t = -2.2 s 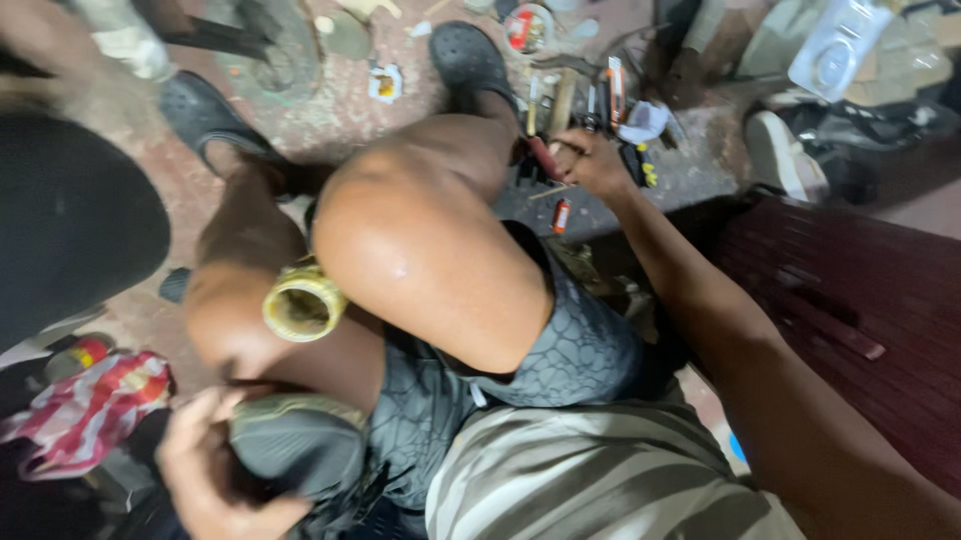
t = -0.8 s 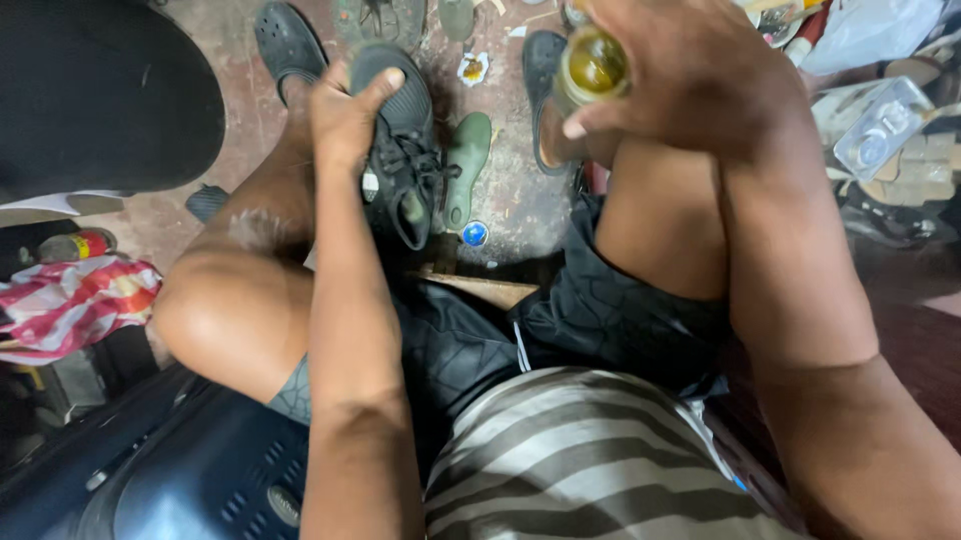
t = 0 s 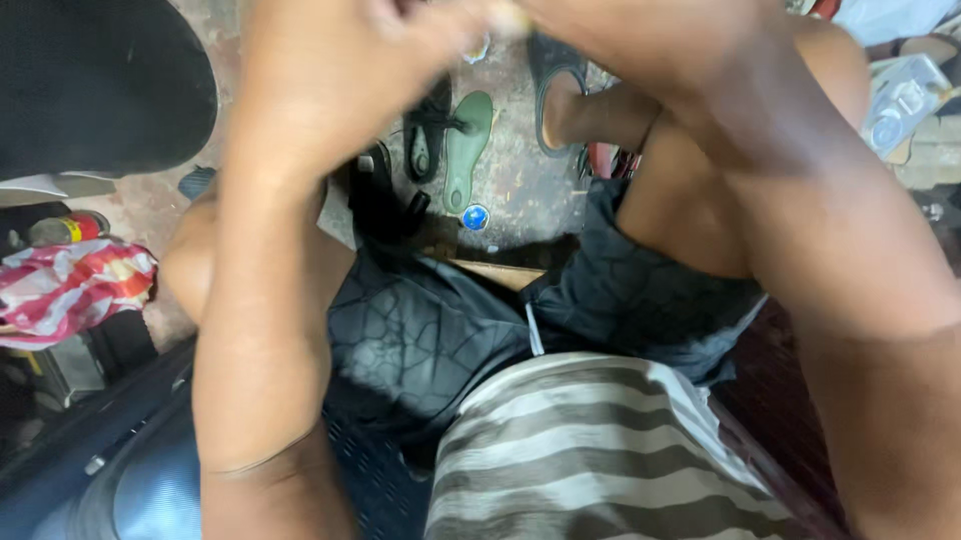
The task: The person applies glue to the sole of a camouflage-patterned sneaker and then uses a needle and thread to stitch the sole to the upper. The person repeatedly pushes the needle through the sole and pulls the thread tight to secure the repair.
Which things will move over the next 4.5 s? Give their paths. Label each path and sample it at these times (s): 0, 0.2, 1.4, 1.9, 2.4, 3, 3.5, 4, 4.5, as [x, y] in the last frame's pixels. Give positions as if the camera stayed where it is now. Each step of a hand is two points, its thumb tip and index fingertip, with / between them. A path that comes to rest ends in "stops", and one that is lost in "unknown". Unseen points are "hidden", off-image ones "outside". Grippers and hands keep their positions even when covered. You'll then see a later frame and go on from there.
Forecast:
small glass glue jar: [508, 15] [478, 8] outside [379, 80] [409, 58] [462, 78] [468, 86] [447, 46] [450, 55]
white jar lid with blue inside: [475, 218] [475, 218] [427, 144] [338, 83] [442, 74] [504, 81] [515, 74] [474, 38] [483, 41]
left hand: [475, 45]/[418, 33] [314, 19]/[267, 36] outside [350, 60]/[392, 30] [422, 81]/[413, 38] [475, 70]/[435, 17] [499, 95]/[441, 25] outside/[448, 6] outside/[455, 10]

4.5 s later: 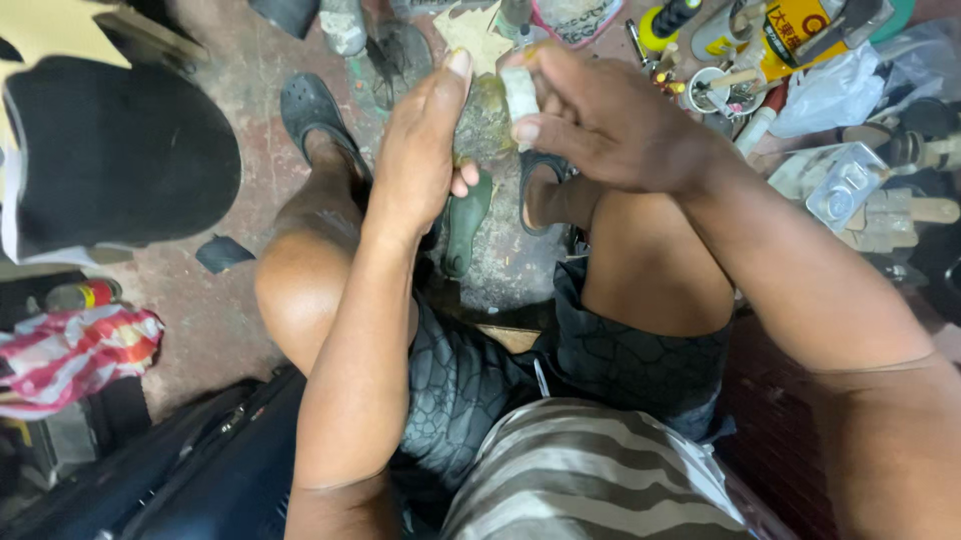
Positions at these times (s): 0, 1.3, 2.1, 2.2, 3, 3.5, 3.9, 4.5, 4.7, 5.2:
small glass glue jar: [482, 117] [487, 118] [507, 113] [518, 107] [471, 103] [502, 57] [518, 95] [503, 97] [494, 95] [494, 95]
white jar lid with blue inside: [520, 102] [521, 109] [560, 98] [572, 108] [507, 86] [551, 38] [530, 90] [512, 93] [495, 92] [495, 92]
left hand: [459, 73]/[482, 86] [451, 58]/[488, 84] [516, 90]/[499, 74] [517, 75]/[499, 72] [420, 40]/[482, 93] [369, 58]/[402, 42] [129, 77]/[211, 122] [236, 90]/[240, 91] [272, 98]/[247, 82] [251, 83]/[198, 57]
right hand: [525, 124]/[517, 85] [537, 142]/[514, 63] [544, 77]/[523, 91] [543, 54]/[516, 82] [513, 116]/[504, 49] [559, 77]/[547, 20] [524, 110]/[524, 66] [518, 128]/[516, 82] [522, 148]/[509, 120] [433, 232]/[441, 219]

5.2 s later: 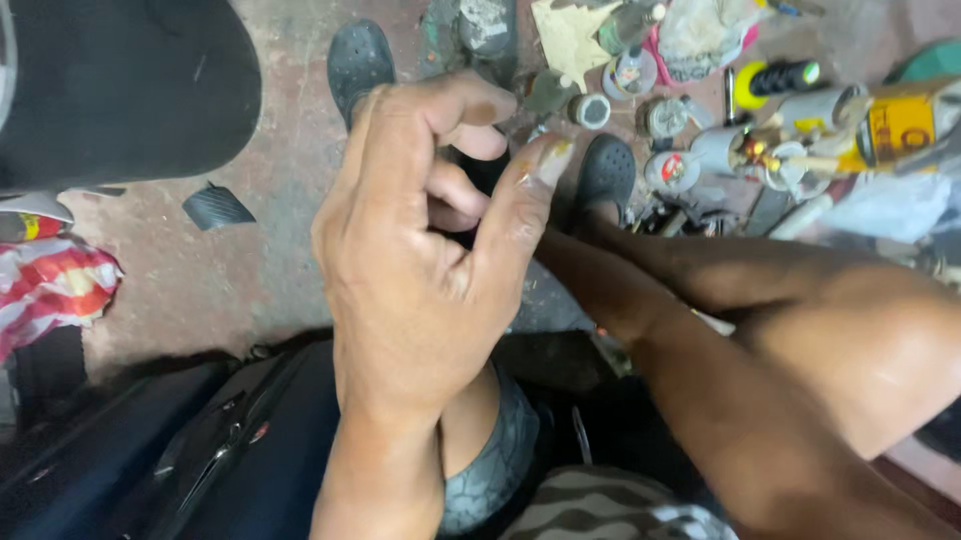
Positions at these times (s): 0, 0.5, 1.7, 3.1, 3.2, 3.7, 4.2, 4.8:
black sneaker with camouflage sole: [478, 172] [484, 213] [630, 244] [699, 292] [692, 276] [747, 274] [755, 306] [728, 269]
left hand: [533, 156]/[495, 112] [490, 160]/[459, 152] [447, 300]/[445, 297] [645, 333]/[672, 266] [643, 315]/[663, 281] [353, 207]/[374, 211] [405, 229]/[362, 175] [622, 331]/[623, 325]
right hand: [472, 240]/[480, 226] [495, 248]/[490, 256] [620, 301]/[618, 279] [724, 330]/[667, 258] [732, 324]/[691, 252] [799, 306]/[739, 247] [833, 330]/[715, 279] [746, 317]/[742, 244]

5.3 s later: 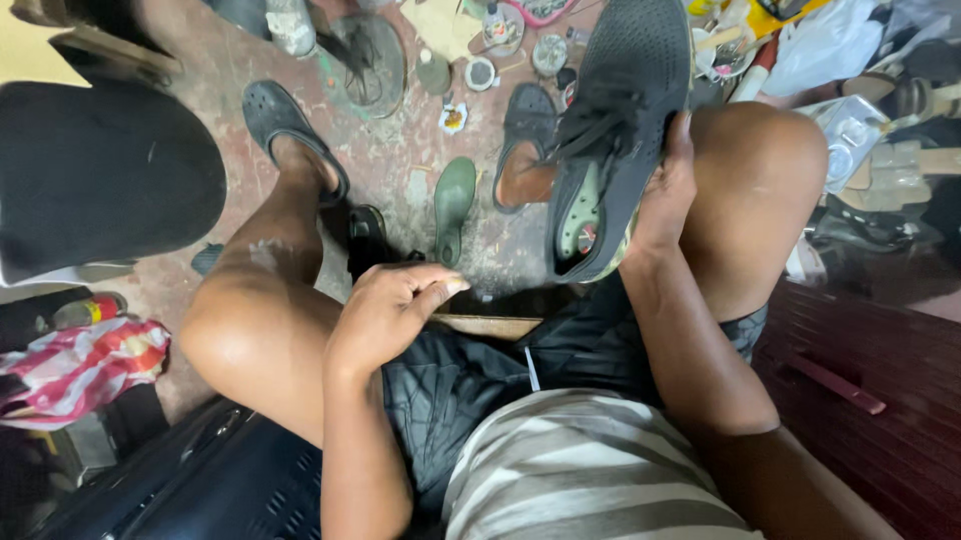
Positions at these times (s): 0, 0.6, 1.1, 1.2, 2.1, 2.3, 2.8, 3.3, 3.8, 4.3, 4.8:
black sneaker with camouflage sole: [616, 135] [617, 142] [544, 216] [546, 219] [452, 285] [427, 298] [430, 297] [411, 291] [402, 282] [410, 263] [411, 252]
black stitching thread: hidden hidden hidden hidden hidden hidden [494, 257] [682, 233] [627, 246] [575, 259] [525, 271]
left hand: [449, 289]/[459, 284] [410, 303]/[399, 282] [439, 244]/[480, 236] [447, 246]/[478, 253] [501, 341]/[491, 269] [512, 344]/[504, 285] [500, 350]/[497, 289] [454, 340]/[440, 272] [472, 338]/[464, 270] [484, 316]/[481, 252] [454, 313]/[436, 236]
right hand: [686, 124]/[622, 98] [678, 167]/[588, 111] [585, 277]/[518, 170] [587, 278]/[520, 171] [606, 310]/[572, 227] [579, 285]/[566, 240] [584, 219]/[584, 227] [771, 174]/[752, 167] [577, 243]/[573, 221] [546, 243]/[529, 227] [588, 219]/[549, 203]

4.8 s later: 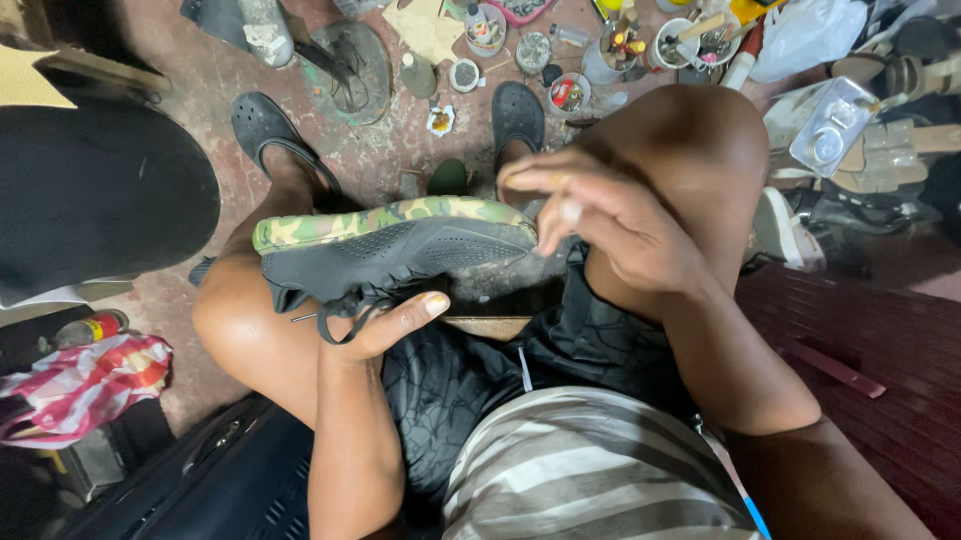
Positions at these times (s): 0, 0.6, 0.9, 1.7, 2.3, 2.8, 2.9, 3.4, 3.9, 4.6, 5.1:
black sneaker with camouflage sole: [390, 249] [313, 221] [283, 196] [292, 248] [382, 247] [396, 223] [403, 228] [392, 216] [388, 245] [363, 258] [385, 262]
wooden-handled stitching awl: hidden hidden hidden hidden hidden hidden hidden hidden [616, 246] [849, 145] [877, 126]
black stitching thread: [503, 264] hidden hidden hidden hidden hidden hidden hidden hidden [604, 218] [574, 264]
left hand: [437, 308]/[415, 232] [331, 277]/[271, 197] [239, 260]/[254, 181] [257, 258]/[304, 258] [415, 287]/[414, 249] [434, 267]/[427, 230] [437, 270]/[432, 232] [436, 276]/[426, 220] [404, 298]/[395, 225] [432, 330]/[431, 267] [435, 321]/[433, 261]
right hand: [565, 209]/[525, 194] [743, 140]/[715, 169] [591, 217]/[562, 215] [564, 213]/[559, 214] [548, 171]/[552, 172] [531, 175]/[532, 167] [526, 176]/[526, 166] [561, 156]/[561, 130] [552, 280]/[551, 189] [771, 172]/[758, 172] [909, 83]/[883, 87]

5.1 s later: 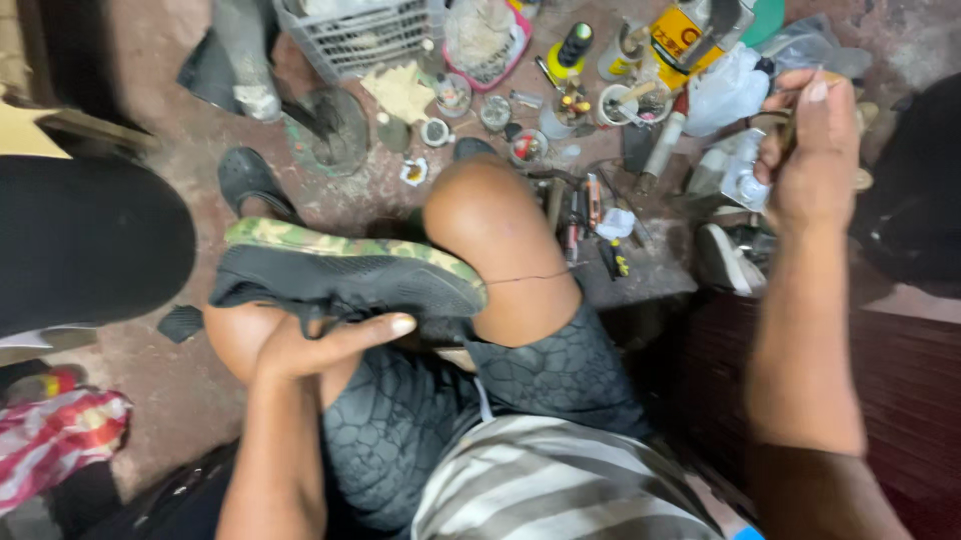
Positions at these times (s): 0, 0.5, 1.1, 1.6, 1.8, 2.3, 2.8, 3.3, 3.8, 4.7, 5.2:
black sneaker with camouflage sole: [345, 276] [364, 264] [381, 285] [384, 290] [378, 289] [381, 303] [376, 299] [371, 304] [372, 306] [374, 294] [365, 292]
wooden-handled stitching awl: [784, 135] [681, 214] [552, 314] [549, 280] [552, 307] [536, 312] [535, 312] [537, 311] [548, 296] [524, 289] [522, 303]
black stitching thread: [533, 276] [560, 265] hidden hidden hidden hidden hidden hidden hidden hidden hidden
left hand: [395, 331]/[393, 274] [381, 349]/[389, 272] [414, 362]/[412, 287] [414, 372]/[410, 284] [416, 379]/[416, 303] [411, 384]/[404, 302] [414, 388]/[404, 305] [417, 395]/[412, 316] [421, 389]/[420, 319] [439, 364]/[444, 320] [433, 328]/[423, 301]
right hand: [802, 96]/[784, 102] outside [508, 338]/[512, 274] [547, 310]/[537, 274] [563, 315]/[545, 292] [543, 323]/[521, 304] [547, 324]/[519, 301] [558, 322]/[519, 297] [575, 338]/[534, 303] [556, 309]/[531, 289] [554, 309]/[526, 301]

